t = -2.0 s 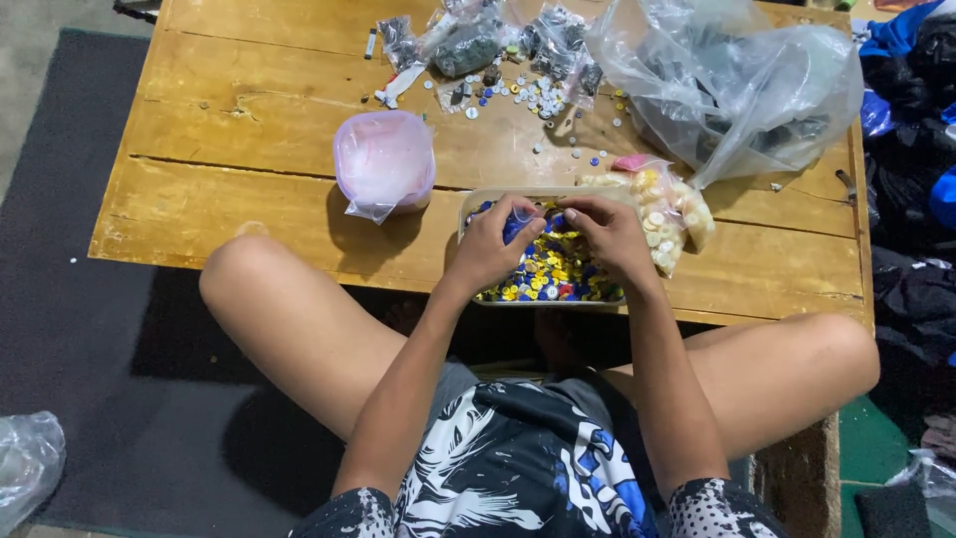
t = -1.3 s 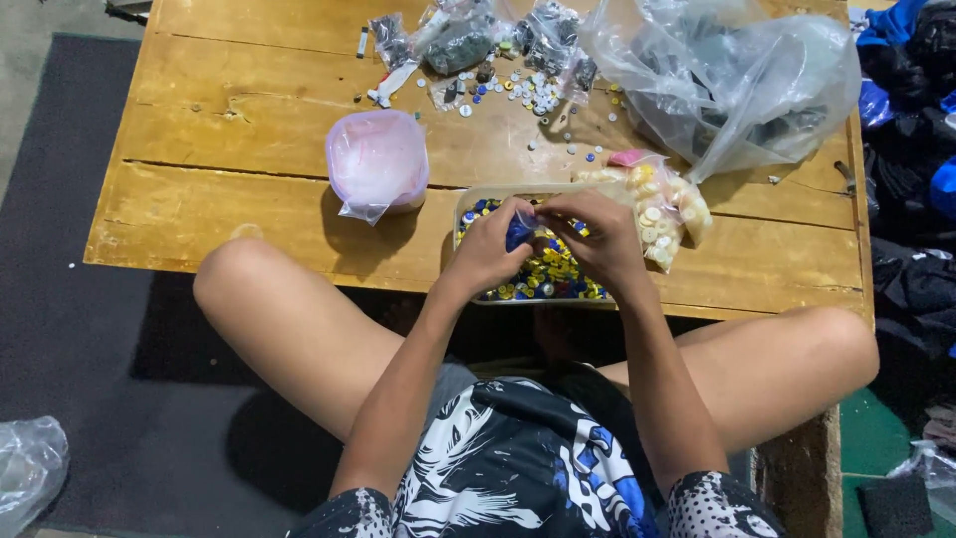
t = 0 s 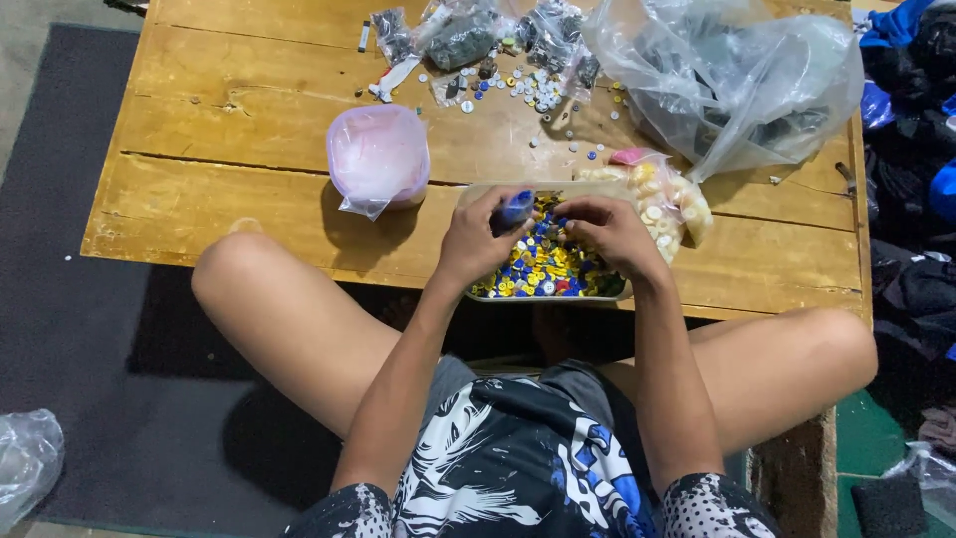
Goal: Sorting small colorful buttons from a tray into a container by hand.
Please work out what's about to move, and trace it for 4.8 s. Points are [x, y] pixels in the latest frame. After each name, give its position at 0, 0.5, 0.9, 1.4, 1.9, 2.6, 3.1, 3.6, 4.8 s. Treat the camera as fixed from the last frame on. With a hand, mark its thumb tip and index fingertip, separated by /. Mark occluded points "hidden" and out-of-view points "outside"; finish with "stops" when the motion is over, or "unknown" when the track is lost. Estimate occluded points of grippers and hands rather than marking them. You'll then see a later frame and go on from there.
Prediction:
left hand: [537, 221]/[529, 196] [539, 215]/[530, 202] [535, 215]/[519, 203] [540, 220]/[520, 201] [537, 214]/[532, 207] [540, 224]/[536, 218] stops
right hand: [567, 229]/[557, 206] [568, 213]/[563, 199] [570, 214]/[561, 203] [573, 210]/[565, 198] [571, 208]/[565, 198] [551, 237]/[546, 217] [566, 210]/[553, 196] [561, 217]/[559, 198] [569, 209]/[559, 192]

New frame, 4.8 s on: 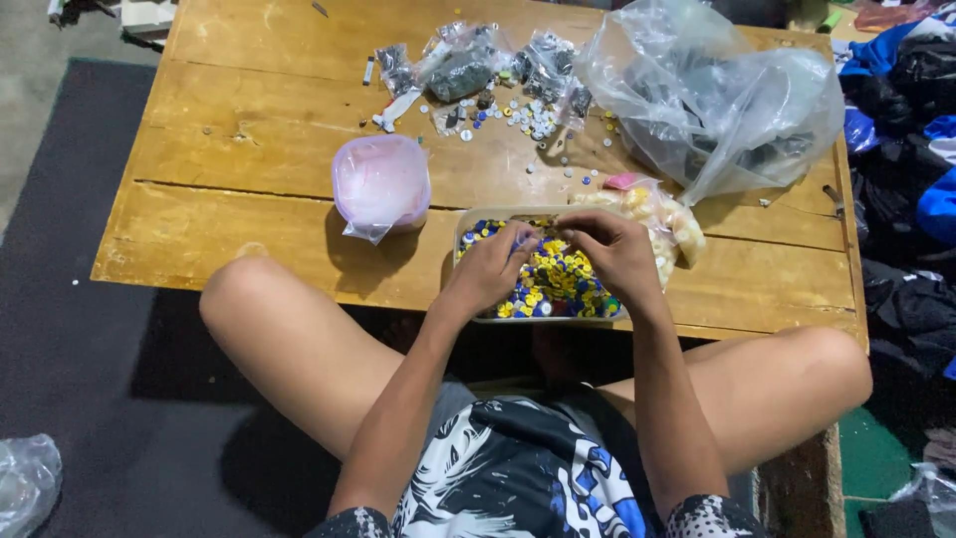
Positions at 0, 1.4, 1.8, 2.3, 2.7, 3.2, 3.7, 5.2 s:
small clear plastic bag of blue buttons: [524, 241] [511, 238] [522, 249] [525, 254] [525, 254] [525, 254] [525, 255] [499, 239]
left hand: [535, 242]/[535, 241] [533, 236]/[524, 225] [531, 259]/[528, 241] [531, 269]/[532, 246] [534, 267]/[534, 244] [535, 265]/[539, 243] [538, 266]/[538, 245] [528, 236]/[518, 229]
right hand: [565, 233]/[556, 216] [550, 235]/[554, 212] [550, 238]/[548, 220] [550, 240]/[543, 229] [548, 238]/[541, 219] [547, 231]/[542, 213] [552, 228]/[549, 210] [561, 254]/[555, 246]

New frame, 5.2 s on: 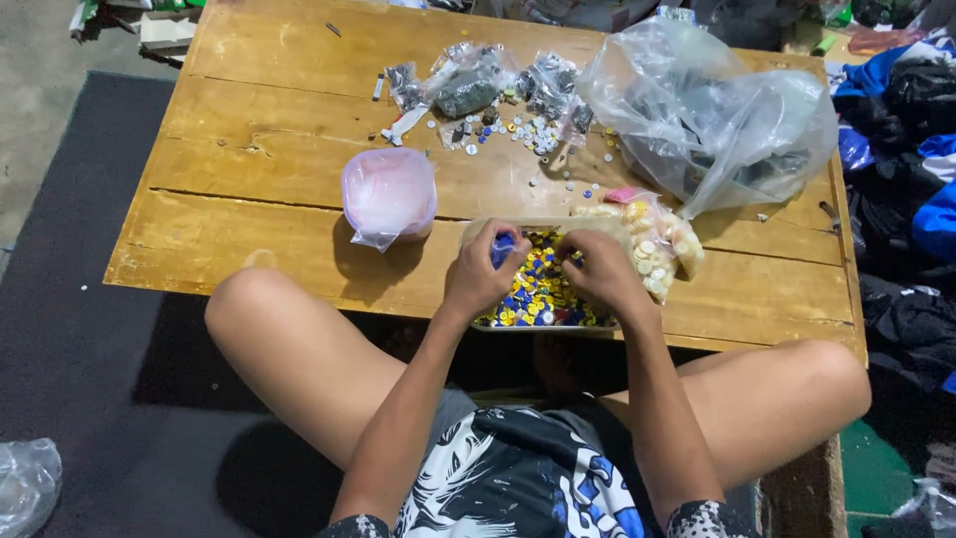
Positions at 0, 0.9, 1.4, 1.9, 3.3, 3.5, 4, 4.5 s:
left hand: [530, 245]/[520, 239] [511, 243]/[500, 223] [532, 252]/[521, 231] [527, 245]/[525, 237] [534, 255]/[521, 241] stops
right hand: [562, 264]/[556, 257] [571, 241]/[563, 228] [546, 258]/[540, 247] [561, 232]/[552, 219] [545, 258]/[538, 245] [559, 232]/[551, 221] [560, 233]/[550, 218] [539, 262]/[535, 253]

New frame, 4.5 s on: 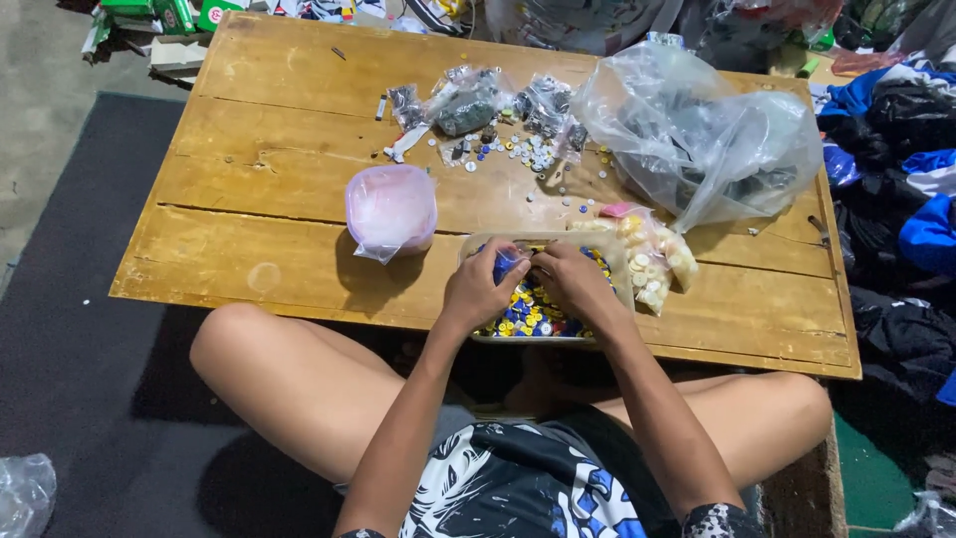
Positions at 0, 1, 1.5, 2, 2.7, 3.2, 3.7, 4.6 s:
small clear plastic bag of blue buttons: [506, 263] [519, 278] [512, 266] [509, 263] [505, 265] [513, 270] [515, 269] [515, 262]
left hand: [529, 264]/[516, 251] [527, 289]/[528, 269] [526, 272]/[524, 258] [531, 264]/[519, 251] [530, 265]/[520, 252] [528, 278]/[524, 261] [529, 271]/[526, 259] [531, 274]/[530, 241]
right hand: [538, 274]/[533, 265] [536, 264]/[523, 253] [541, 250]/[533, 242] [547, 253]/[539, 245] [540, 274]/[535, 269] [541, 252]/[539, 243] [548, 244]/[537, 235] [545, 268]/[534, 255]

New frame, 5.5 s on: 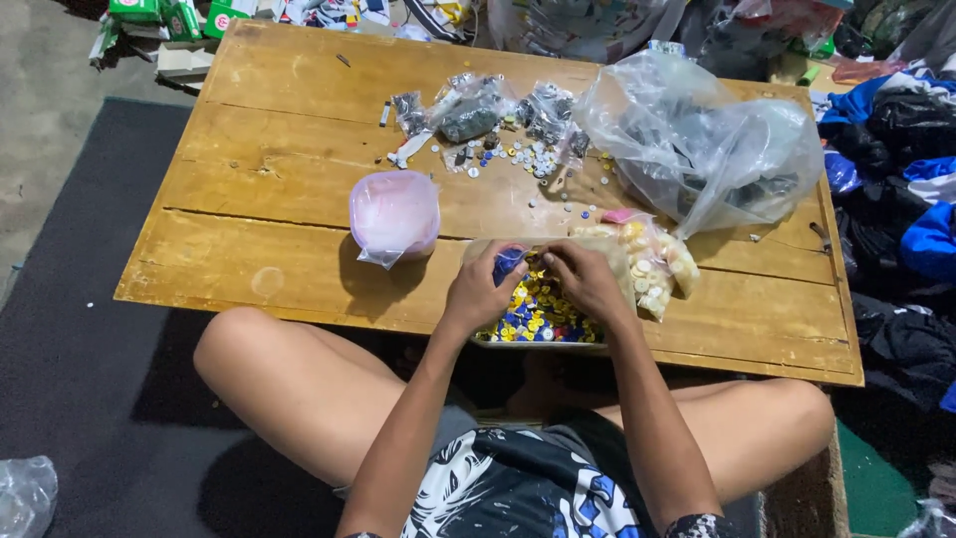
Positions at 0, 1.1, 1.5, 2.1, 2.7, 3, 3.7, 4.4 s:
left hand: [528, 264]/[523, 245] [529, 289]/[527, 260] [528, 264]/[524, 256] [521, 253]/[510, 254] [531, 260]/[518, 256] [534, 265]/[522, 260] [533, 282]/[528, 264] [533, 288]/[538, 257]
right hand: [545, 259]/[536, 252] [541, 261]/[533, 251] [550, 250]/[537, 240] [535, 280]/[526, 268] [550, 259]/[541, 245] [549, 252]/[541, 242] [542, 258]/[530, 240] [529, 273]/[514, 265]

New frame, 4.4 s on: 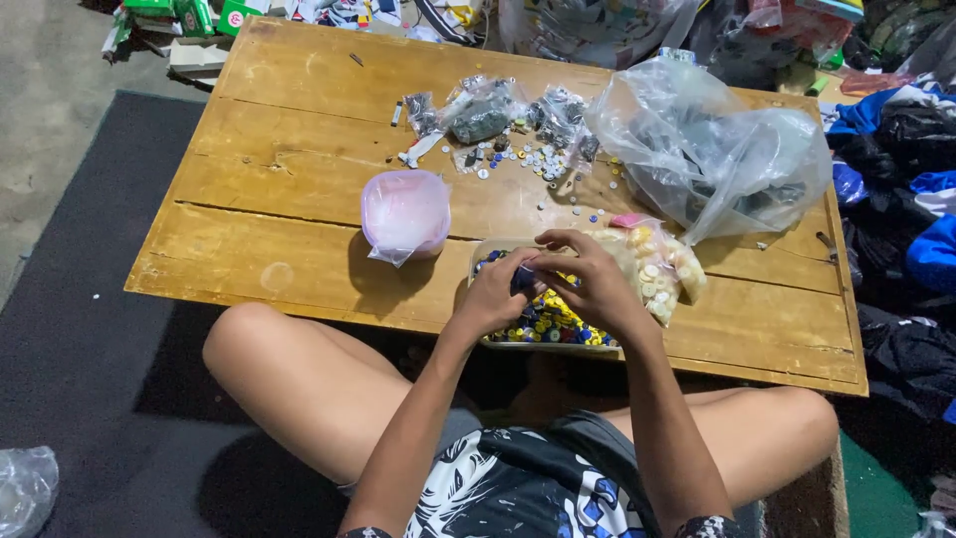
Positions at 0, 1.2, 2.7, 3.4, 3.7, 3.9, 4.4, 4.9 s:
right hand: [540, 274]/[525, 266] [550, 277]/[532, 256] [552, 275]/[534, 257] [544, 294]/[537, 259] [530, 299]/[529, 280] [547, 282]/[542, 274] [578, 272]/[554, 253] [558, 272]/[552, 257]

